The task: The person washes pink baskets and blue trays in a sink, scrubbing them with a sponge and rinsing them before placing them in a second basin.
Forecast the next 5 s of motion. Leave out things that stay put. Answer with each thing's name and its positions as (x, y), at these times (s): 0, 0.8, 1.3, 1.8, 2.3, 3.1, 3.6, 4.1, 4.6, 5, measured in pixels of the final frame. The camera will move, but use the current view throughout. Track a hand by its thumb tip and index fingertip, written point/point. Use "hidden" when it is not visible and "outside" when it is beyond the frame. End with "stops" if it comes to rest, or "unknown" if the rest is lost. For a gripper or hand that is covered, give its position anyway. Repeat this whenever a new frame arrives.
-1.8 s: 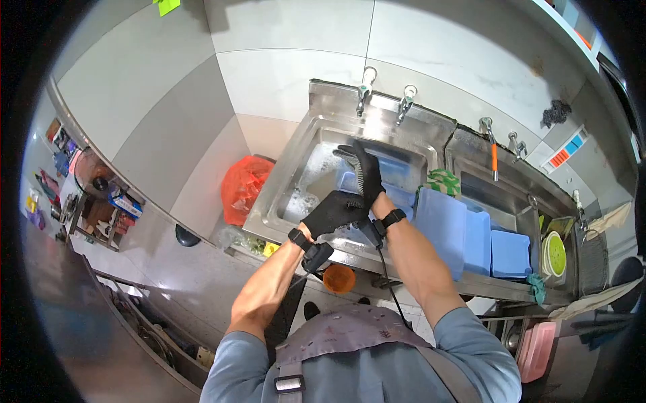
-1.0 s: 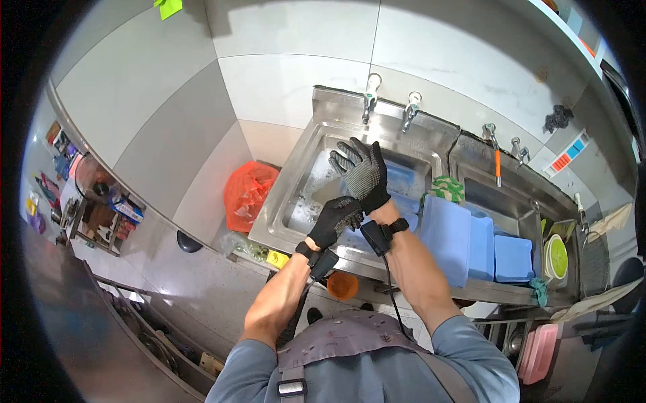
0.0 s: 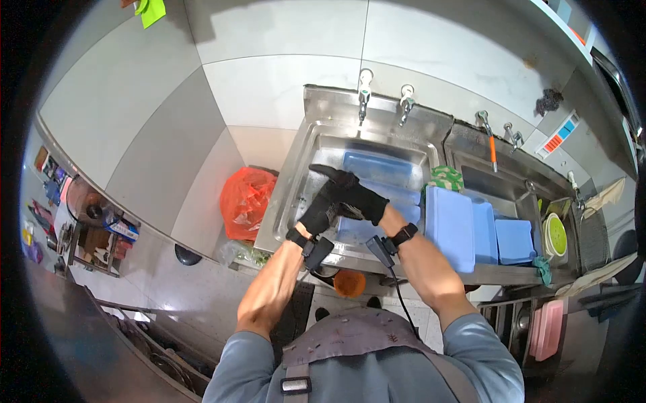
light blue plastic tray: (450, 227) (450, 227) (450, 227) (450, 227) (455, 224) (354, 194) (347, 190) (364, 197) (361, 202) (365, 198)
left hand: (348, 198)/(352, 178) (384, 191)/(383, 176) (397, 210)/(396, 202) (417, 199)/(418, 205) (441, 218)/(439, 214) (338, 193)/(344, 188) (338, 185)/(336, 182) (349, 195)/(352, 192) (348, 197)/(343, 192) (354, 194)/(350, 186)
right hand: (324, 189)/(311, 170) (353, 197)/(354, 178) (373, 190)/(376, 175) (434, 185)/(442, 168) (465, 217)/(477, 210) (383, 199)/(386, 197) (396, 176)/(399, 178) (390, 172)/(387, 171) (355, 189)/(356, 170) (354, 182)/(355, 161)

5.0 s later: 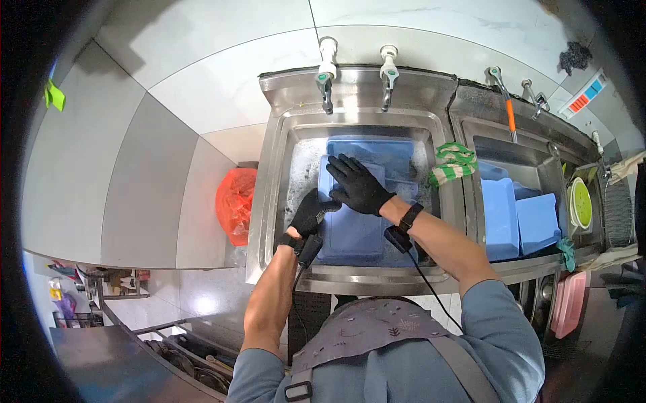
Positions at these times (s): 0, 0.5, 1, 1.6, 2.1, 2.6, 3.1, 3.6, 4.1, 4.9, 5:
light blue plastic tray: (352, 212) (355, 212) (357, 210) (344, 194) (341, 195) (341, 201) (340, 206) (345, 206) (335, 190) (337, 196) (343, 201)
left hand: (338, 210)/(334, 198) (344, 208)/(336, 202) (345, 208)/(335, 199) (324, 201)/(327, 183) (314, 187)/(316, 175) (327, 191)/(322, 185) (327, 193)/(323, 190) (329, 188)/(326, 187) (305, 181)/(306, 172) (298, 177)/(309, 177) (305, 180)/(314, 178)
right hand: (334, 197)/(332, 169) (338, 175)/(345, 157) (336, 178)/(344, 159) (354, 183)/(370, 159) (357, 180)/(365, 161) (366, 172)/(378, 162) (358, 160)/(352, 153) (345, 165)/(349, 150) (350, 179)/(364, 176) (375, 193)/(386, 173) (388, 190)/(388, 177)

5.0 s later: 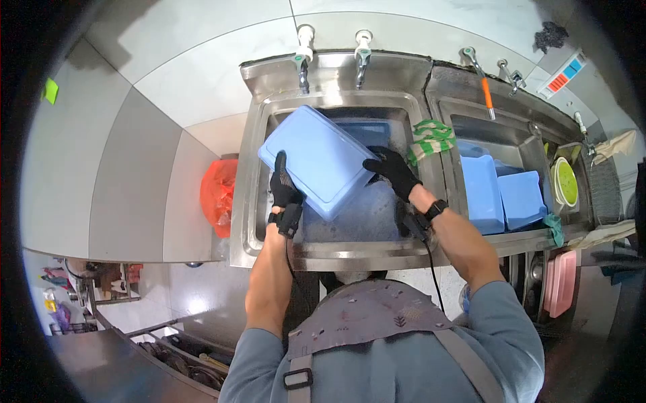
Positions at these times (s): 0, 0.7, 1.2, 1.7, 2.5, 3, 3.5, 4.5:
light blue plastic tray: (317, 160) (324, 155) (300, 177) (290, 177) (310, 166) (373, 178) (497, 164) (491, 148)
light blue plastic tray: (355, 215) (355, 215) (355, 215) (355, 215) (355, 215) (355, 215) (355, 215) (346, 204)
left hand: (284, 156)/(293, 156) (309, 184)/(304, 167) (290, 202)/(297, 182) (272, 191)/(277, 179) (289, 201)/(278, 192) (339, 185)/(347, 171) (424, 193)/(425, 200) (305, 185)/(296, 185)
right hand: (364, 161)/(365, 151) (343, 165)/(337, 169) (292, 191)/(295, 193) (284, 181)/(286, 183) (357, 186)/(365, 168) (425, 192)/(428, 186) (514, 198)/(511, 201) (383, 166)/(383, 165)

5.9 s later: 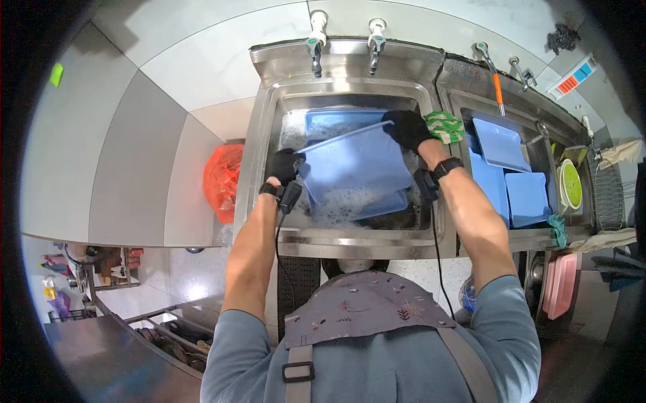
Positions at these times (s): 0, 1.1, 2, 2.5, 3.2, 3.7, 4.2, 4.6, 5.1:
light blue plastic tray: (352, 166) (373, 150) (357, 183) (343, 195) (348, 178) (356, 180) stops
light blue plastic tray: (358, 199) (356, 196) (348, 141) (327, 144) stops
left hand: (302, 163)/(303, 159) (319, 187)/(307, 187) (313, 139)/(305, 133) (305, 174)/(298, 175) (305, 187)/(304, 179) (311, 187)/(309, 182) stops
right hand: (386, 129)/(386, 121) (422, 130)/(423, 125) (397, 158)/(396, 154) (382, 169)/(387, 166) (372, 145)/(381, 136) (329, 193)/(327, 198) (340, 193)/(337, 199) (354, 177)/(354, 174) (351, 189)/(336, 176)

